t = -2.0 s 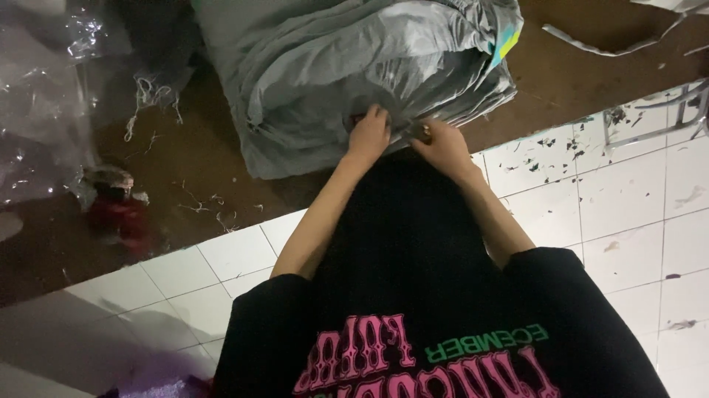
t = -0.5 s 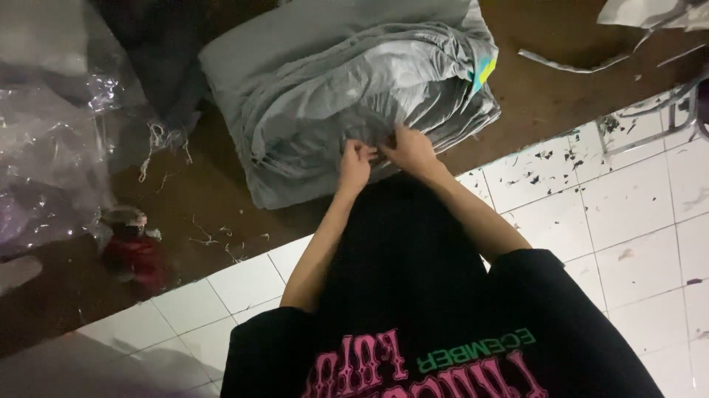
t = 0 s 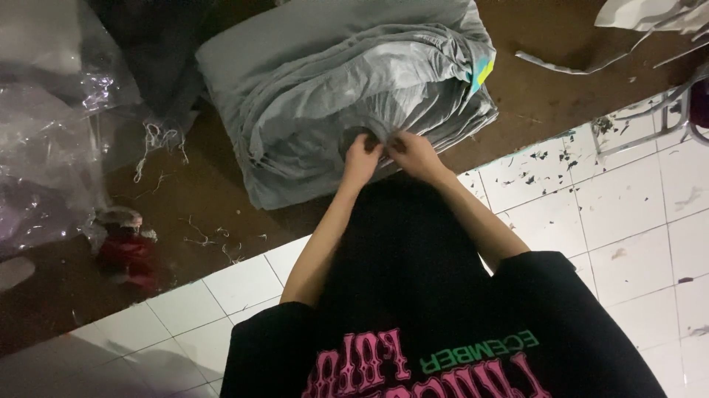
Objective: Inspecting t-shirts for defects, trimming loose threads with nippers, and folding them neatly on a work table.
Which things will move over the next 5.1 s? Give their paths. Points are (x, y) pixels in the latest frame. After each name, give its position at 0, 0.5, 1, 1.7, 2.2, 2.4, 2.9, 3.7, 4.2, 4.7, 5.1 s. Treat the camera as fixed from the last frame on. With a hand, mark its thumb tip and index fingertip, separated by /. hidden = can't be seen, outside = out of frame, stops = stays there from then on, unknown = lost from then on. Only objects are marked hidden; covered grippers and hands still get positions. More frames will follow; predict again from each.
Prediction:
yellow-handled thread nippers: (395, 143) (421, 140) (411, 147) (447, 140) (412, 129) (425, 124) (444, 60) (404, 51) (408, 20) (410, 35) (434, 154)
left hand: (384, 145)/(374, 138) (368, 134)/(372, 140) (377, 137)/(379, 143) (303, 234)/(301, 234) (325, 175)/(322, 170) (321, 184)/(313, 172) (258, 123)/(258, 121) (291, 114)/(264, 92) (281, 99)/(257, 83) (282, 117)/(267, 104) (315, 202)/(301, 187)
right hand: (386, 153)/(392, 146) (403, 134)/(410, 137) (401, 158)/(410, 148) (435, 150)/(444, 146) (412, 139)/(414, 123) (421, 131)/(427, 121) (422, 59)/(446, 66) (386, 55)/(411, 42) (388, 45)/(417, 35) (391, 67)/(409, 55) (431, 165)/(434, 154)

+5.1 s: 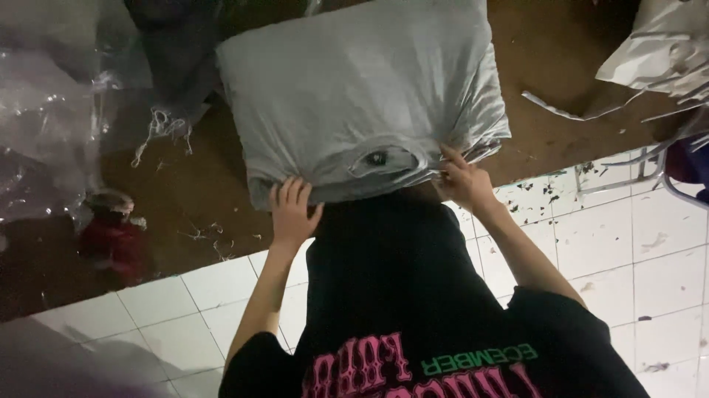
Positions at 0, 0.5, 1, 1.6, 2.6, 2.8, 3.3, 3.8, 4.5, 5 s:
stack of gray t-shirts with teal and yellow print: (363, 102) (365, 97) (366, 97) (366, 97) (365, 108) (365, 105) (314, 80) outside (13, 28) (13, 28)
yellow-handled thread nippers: (442, 171) (484, 113) hidden hidden (511, 125) hidden hidden hidden hidden hidden
left hand: (321, 204)/(310, 187) (296, 153)/(275, 129) (277, 91)/(257, 67) (239, 122)/(207, 106) (270, 136)/(252, 135) (254, 133)/(244, 134) (192, 168)/(187, 161) outside outside outside
right hand: (438, 181)/(443, 171) (474, 111)/(484, 83) (465, 2)/outside (573, 69)/(588, 51) (485, 65)/(488, 84) (491, 117)/(493, 69) outside outside outside outside

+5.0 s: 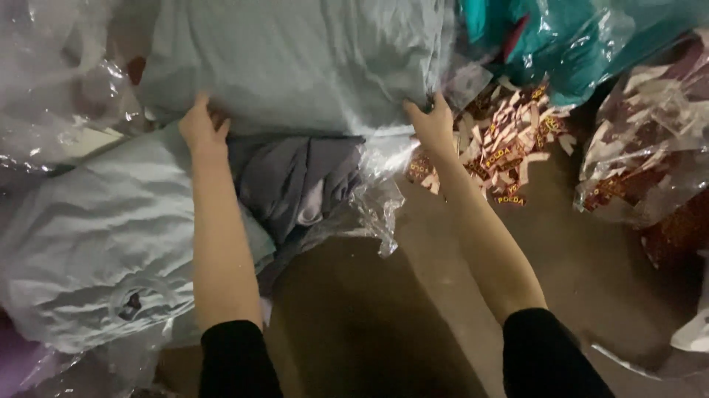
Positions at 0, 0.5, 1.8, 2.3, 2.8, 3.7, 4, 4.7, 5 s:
stack of plain gray t-shirts: (299, 64) (298, 57) (440, 379) outside outside (445, 368) (445, 368) (437, 382) (440, 388)
yellow-handled thread nippers: hidden (417, 121) outside hidden hidden hidden hidden hidden (574, 329)
left hand: (206, 92)/(200, 105) (181, 75)/(176, 109) outside outside/(310, 396) (362, 390)/(315, 360) (404, 227)/(400, 217) (400, 230)/(390, 219) (323, 378)/(308, 379) (296, 351)/(287, 344)
right hand: (398, 102)/(420, 94) (399, 67)/(422, 78) outside outside/(590, 386) (547, 336)/(552, 315) (486, 238)/(479, 232) (459, 224)/(457, 224) (517, 379)/(511, 367) (562, 327)/(578, 309)

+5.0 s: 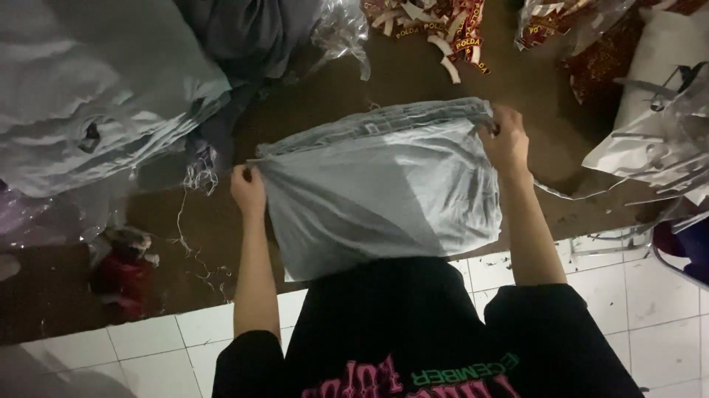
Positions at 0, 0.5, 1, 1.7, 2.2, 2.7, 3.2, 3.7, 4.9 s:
stack of plain gray t-shirts: (380, 188) (380, 189) (388, 158) (354, 145) (360, 146) (356, 155) (349, 151) (402, 169) (399, 188)
yellow-handled thread nippers: (492, 126) hidden hidden hidden (483, 187) (486, 204) (472, 192) hidden (535, 200)
left hand: (254, 168)/(245, 166) (282, 158)/(250, 155) (283, 203)/(266, 193) (378, 230)/(377, 226) (342, 176)/(320, 167) (256, 226)/(254, 227) (252, 189)/(239, 188) (296, 218)/(295, 226) (289, 251)/(296, 258)
right hand: (482, 127)/(496, 108) (460, 138)/(485, 130) (478, 88)/(481, 63) (397, 197)/(388, 165) (467, 187)/(472, 178) (461, 198)/(469, 197) (442, 174)/(456, 175) (505, 189)/(510, 188) (522, 193)/(546, 191)

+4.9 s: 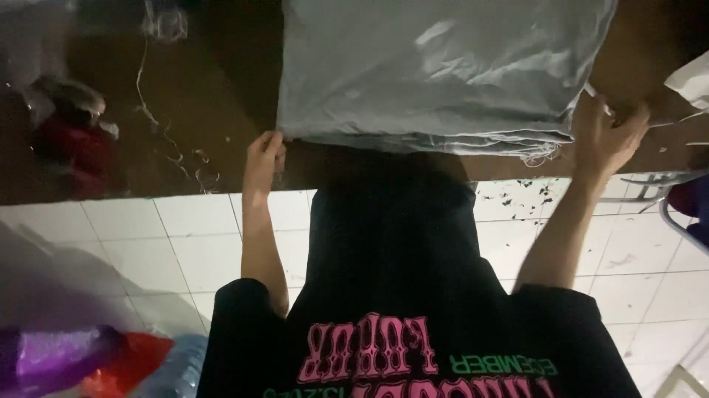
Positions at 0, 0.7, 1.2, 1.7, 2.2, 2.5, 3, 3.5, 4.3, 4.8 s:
stack of plain gray t-shirts: (438, 66) (428, 56) (428, 59) (436, 57) (434, 57) (441, 48) (442, 37) (439, 37) (438, 46) (445, 49)
yellow-handled thread nippers: (608, 112) (366, 116) (351, 134) (337, 132) (340, 121) (338, 115) (342, 90) (350, 116) (530, 78) (591, 134)
left hand: (279, 135)/(287, 145) (289, 140)/(289, 149) (303, 136)/(305, 137) (318, 141)/(320, 143) (314, 136)/(316, 137) (309, 129)/(310, 126) (310, 113)/(315, 119) (309, 109)/(313, 114) (239, 169)/(218, 161) (290, 131)/(286, 122)
right hand: (596, 100)/(628, 100) (353, 116)/(352, 112) (344, 147)/(347, 126) (331, 143)/(334, 137) (329, 131)/(335, 130) (325, 133)/(332, 109) (339, 100)/(337, 81) (351, 129)/(351, 106) (508, 79)/(524, 63) (578, 130)/(582, 141)

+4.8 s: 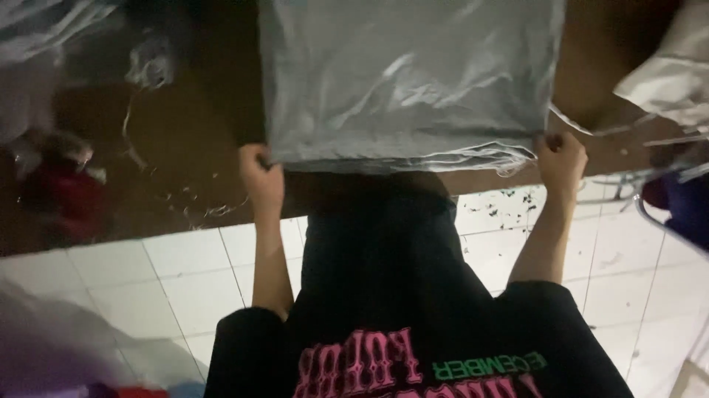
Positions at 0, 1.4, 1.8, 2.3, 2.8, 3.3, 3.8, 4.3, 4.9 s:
stack of plain gray t-shirts: (410, 77) (419, 62) (412, 68) (408, 77) (412, 81) (411, 71) (410, 70) (424, 71) (421, 71)
yellow-handled thread nippers: (553, 143) (586, 62) (570, 83) (553, 141) (562, 167) (537, 168) (540, 156) (546, 155) (584, 142)
left hand: (273, 163)/(268, 154) (273, 51)/(250, 30) (274, 91)/(263, 70) (275, 129)/(267, 126) (404, 117)/(409, 108) (522, 150)/(510, 154) (514, 144)/(512, 146) (524, 145)/(521, 147) (543, 182)/(544, 181)
right hand: (541, 139)/(546, 149) (584, 51)/(585, 50) (557, 78)/(566, 73) (537, 136)/(535, 140) (545, 161)/(540, 167) (521, 161)/(526, 161) (528, 153)/(527, 152) (538, 163)/(552, 164) (575, 145)/(583, 133)

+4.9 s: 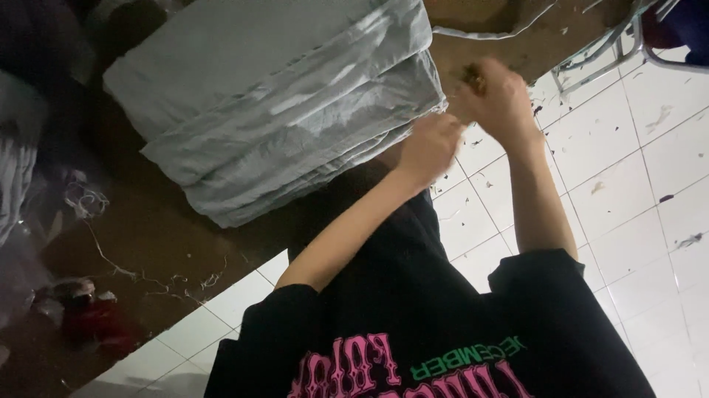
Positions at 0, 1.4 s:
yellow-handled thread nippers: (474, 80) (443, 86)
left hand: (460, 134)/(464, 132) (409, 96)/(410, 99)
right hand: (467, 86)/(468, 70) (424, 93)/(427, 94)

